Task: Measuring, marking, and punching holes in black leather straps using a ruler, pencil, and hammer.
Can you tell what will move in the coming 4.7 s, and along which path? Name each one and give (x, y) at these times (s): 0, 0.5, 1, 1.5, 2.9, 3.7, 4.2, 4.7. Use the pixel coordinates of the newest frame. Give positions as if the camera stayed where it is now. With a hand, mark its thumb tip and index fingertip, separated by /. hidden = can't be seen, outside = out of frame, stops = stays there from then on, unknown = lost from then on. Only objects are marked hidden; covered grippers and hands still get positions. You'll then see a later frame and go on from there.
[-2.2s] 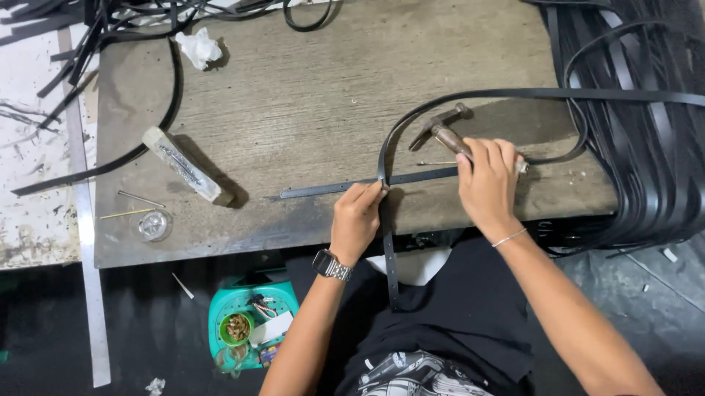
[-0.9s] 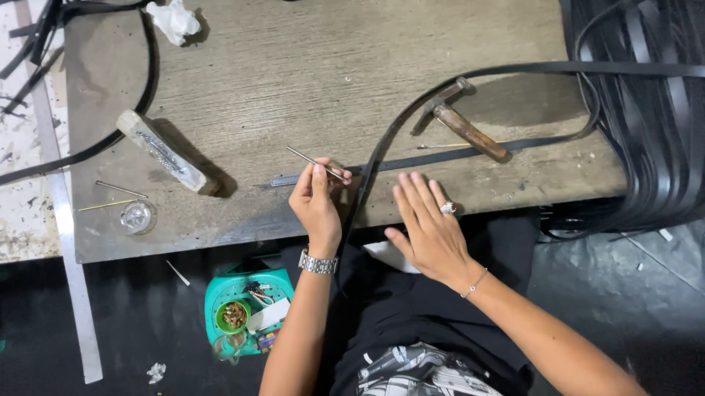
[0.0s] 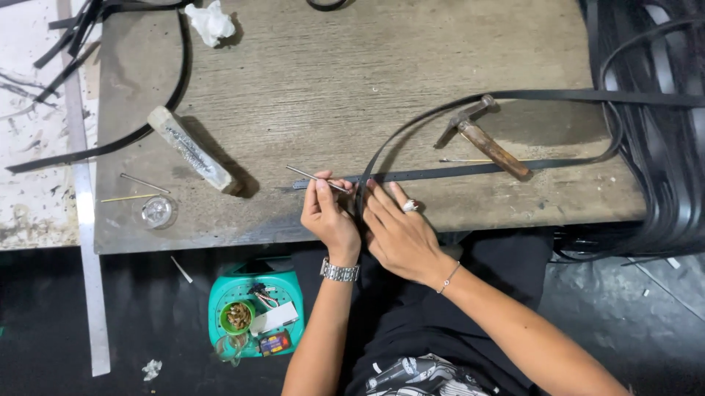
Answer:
metal hole punch: (318, 179) (334, 175) (341, 177) (339, 175) (342, 178) (327, 175) stops
thin wooden stick: (480, 161) (480, 161) (468, 162) (458, 162) (445, 197) (399, 187) (394, 192) (395, 192)
left hand: (320, 183)/(329, 172) (337, 177)/(347, 170) (346, 178)/(352, 176) (343, 175)/(352, 176) (343, 177)/(352, 175) (323, 177)/(335, 174) stops
right hand: (369, 229)/(360, 207) (411, 223)/(397, 221) (437, 167)/(433, 160) (448, 162)/(455, 165) (460, 199)/(463, 191) (415, 196)/(387, 184) stops

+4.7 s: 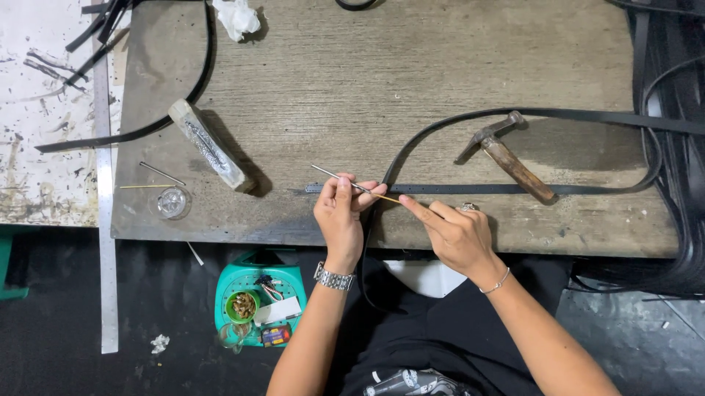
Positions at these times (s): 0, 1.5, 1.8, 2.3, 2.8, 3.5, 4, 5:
metal hole punch: (342, 179) (322, 187) (323, 187) (321, 195) (331, 187) (342, 144) (363, 166) (363, 166)
thin wooden stick: (410, 206) (390, 205) (387, 205) (421, 201) (457, 189) (461, 191) (482, 195) (482, 195)
black leather strap: (513, 111) (513, 111) (513, 111) (513, 111) (513, 111) (513, 111) (516, 114) (532, 112)
left hand: (340, 181)/(351, 179) (325, 188)/(333, 181) (327, 187)/(334, 179) (316, 196)/(334, 189) (332, 186)/(341, 180) (344, 150)/(346, 148) (374, 235)/(354, 247) (425, 235)/(435, 229)
right hand: (426, 213)/(401, 197) (407, 215)/(383, 197) (406, 215)/(382, 195) (435, 212)/(418, 198) (460, 198)/(454, 183) (458, 200)/(456, 191) (459, 222)/(458, 210) (441, 275)/(429, 250)

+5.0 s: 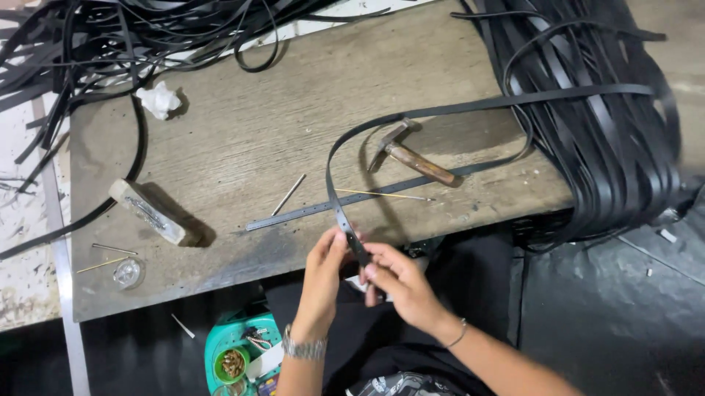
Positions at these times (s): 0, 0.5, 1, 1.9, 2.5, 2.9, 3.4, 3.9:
wooden-handled hammer: (410, 158) (410, 158) (410, 158) (410, 158) (410, 158) (410, 158) (404, 149) (397, 124)
thin wooden stick: (383, 195) (383, 195) (383, 195) (383, 195) (379, 190) (373, 191) (382, 175) (379, 146)
black leather strap: (413, 113) (349, 134) (276, 151) hidden hidden hidden hidden hidden
left hand: (342, 236)/(355, 230) (291, 89)/(318, 76) (147, 101)/(145, 92) (347, 207)/(353, 196) (348, 212)/(350, 207) (347, 211)/(347, 209) (341, 207)/(340, 203) (339, 203)/(339, 195)
right hand: (367, 268)/(356, 250) (530, 160)/(520, 152) (517, 72)/(505, 87) (400, 168)/(396, 162) (396, 195)/(392, 183) (394, 192)/(393, 184) (399, 172)/(405, 173) (396, 145)/(401, 142)

